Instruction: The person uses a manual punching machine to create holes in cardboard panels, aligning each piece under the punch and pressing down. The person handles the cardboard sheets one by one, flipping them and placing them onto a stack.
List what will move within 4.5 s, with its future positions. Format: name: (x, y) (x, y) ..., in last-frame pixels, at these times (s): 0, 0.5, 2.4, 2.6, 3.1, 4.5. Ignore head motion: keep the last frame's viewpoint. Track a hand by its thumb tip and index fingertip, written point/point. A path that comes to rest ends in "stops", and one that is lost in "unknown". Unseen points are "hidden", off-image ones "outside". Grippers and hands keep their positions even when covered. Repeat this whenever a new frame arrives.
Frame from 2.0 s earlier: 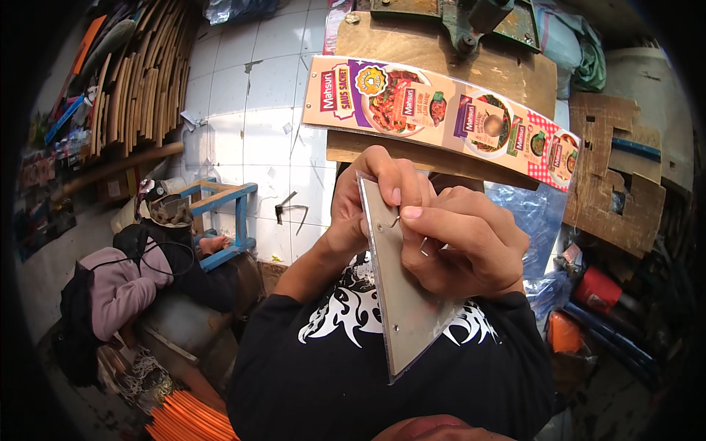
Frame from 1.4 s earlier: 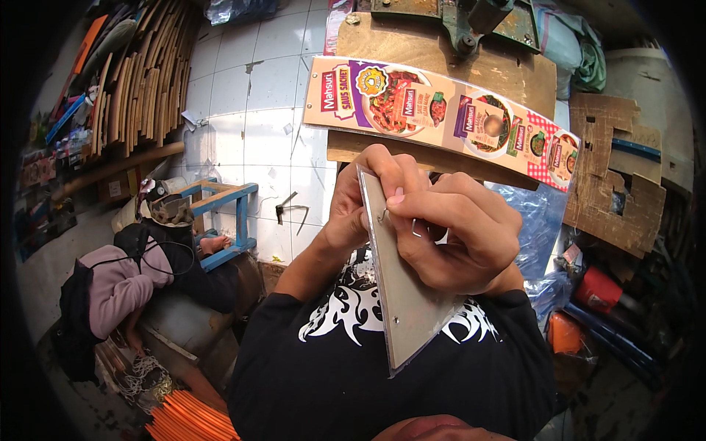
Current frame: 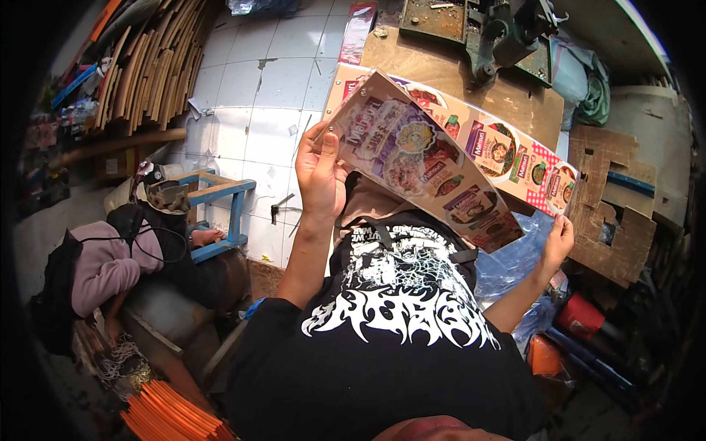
printed Mahsuri cardboard panel: (419, 163) (433, 177) (489, 122) (494, 110) (469, 103) (470, 102)
printed Mahsuri cardboard panel: (461, 126) (461, 126) (461, 126) (461, 126) (461, 126) (446, 170)
left hand: (328, 135)/(330, 124) (323, 143)/(327, 144) (321, 129)/(324, 129) (321, 98)/(326, 102) (332, 80)/(331, 82) (308, 138)/(296, 126)
right hand: (558, 217)/(556, 214) (518, 250)/(514, 249) (573, 193)/(570, 188) (581, 173)/(578, 170) (572, 150)/(569, 149) (561, 216)/(558, 215)

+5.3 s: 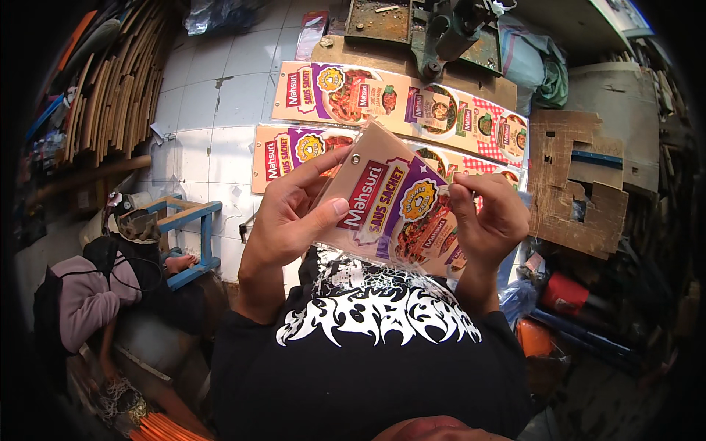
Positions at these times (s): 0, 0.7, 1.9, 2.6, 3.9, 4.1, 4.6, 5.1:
printed Mahsuri cardboard panel: (408, 215) (392, 219) (385, 235) (383, 234) (392, 234) (399, 230) (399, 220) (393, 204)
small bent metal wire tool: hidden (408, 177) (398, 180) (386, 177) (398, 174) (407, 174) (383, 174) (363, 214)
left hand: (343, 202)/(349, 148) (367, 221)/(386, 160) (362, 218)/(372, 172) (359, 223)/(375, 165) (353, 213)/(364, 160) (352, 208)/(359, 165) (353, 230)/(353, 181) (351, 233)/(351, 193)
right hand: (458, 184)/(468, 176) (410, 181)/(421, 170) (401, 184)/(412, 173) (408, 200)/(401, 162) (405, 189)/(406, 177) (408, 185)/(417, 175) (390, 182)/(393, 169) (370, 215)/(372, 207)

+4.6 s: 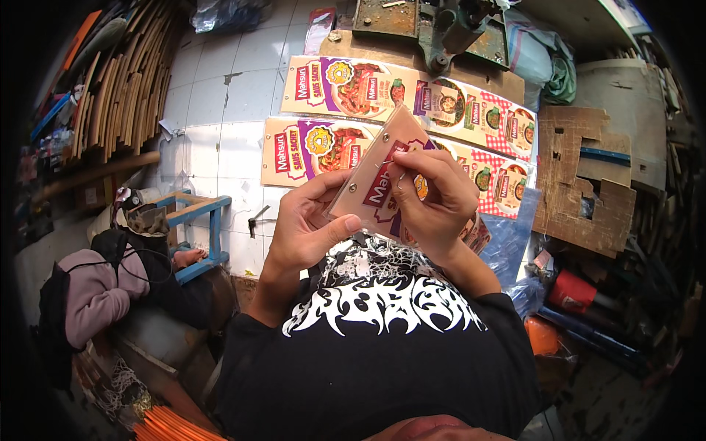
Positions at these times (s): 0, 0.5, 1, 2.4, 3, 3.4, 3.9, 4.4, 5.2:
printed Mahsuri cardboard panel: (403, 198) (415, 178) (419, 177) (412, 179) (417, 211) (430, 217) (409, 211) (406, 208) (409, 187)
small bent metal wire tool: (388, 163) (370, 202) (375, 207) hidden (423, 163) (486, 157) (384, 189) (381, 189) (381, 194)
left hand: (359, 218)/(359, 171) (357, 221)/(358, 182) (364, 222)/(360, 180) (366, 232)/(356, 185) (352, 207)/(350, 180) (350, 205)/(355, 183) (359, 209)/(365, 179) (362, 212)/(361, 173) (367, 219)/(366, 179)
right hand: (395, 171)/(398, 157) (376, 203)/(378, 194) (378, 206)/(381, 191) (371, 218)/(375, 195) (427, 163)/(440, 145) (489, 156)/(498, 144) (395, 197)/(398, 180) (384, 202)/(393, 185) (388, 209)/(390, 193)

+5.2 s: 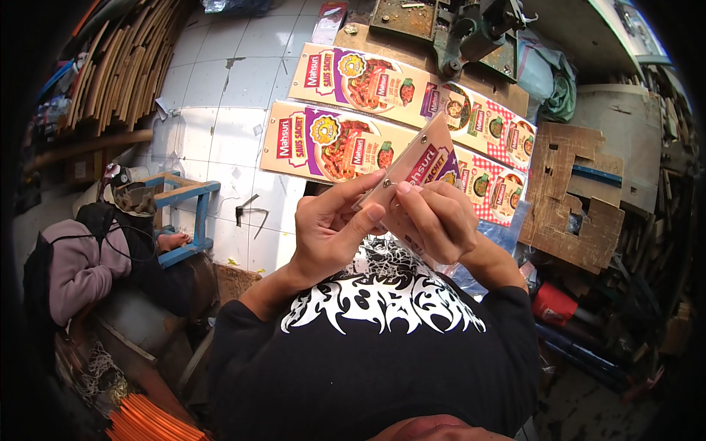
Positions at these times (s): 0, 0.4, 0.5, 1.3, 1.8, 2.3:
printed Mahsuri cardboard panel: (421, 182) (419, 182) (418, 188) (421, 241) (418, 184) (411, 116)
small bent metal wire tool: (394, 186) (409, 185) (413, 184) (441, 182) (568, 196) hidden
left hand: (377, 209)/(378, 170) (373, 215)/(377, 177) (376, 212)/(379, 174) (354, 207)/(372, 197) (262, 152)/(271, 134) (260, 118)/(264, 107)
right hand: (397, 202)/(405, 185) (398, 206)/(396, 179) (399, 200)/(398, 177) (446, 181)/(440, 173) (589, 184)/(585, 173) (537, 175)/(533, 173)

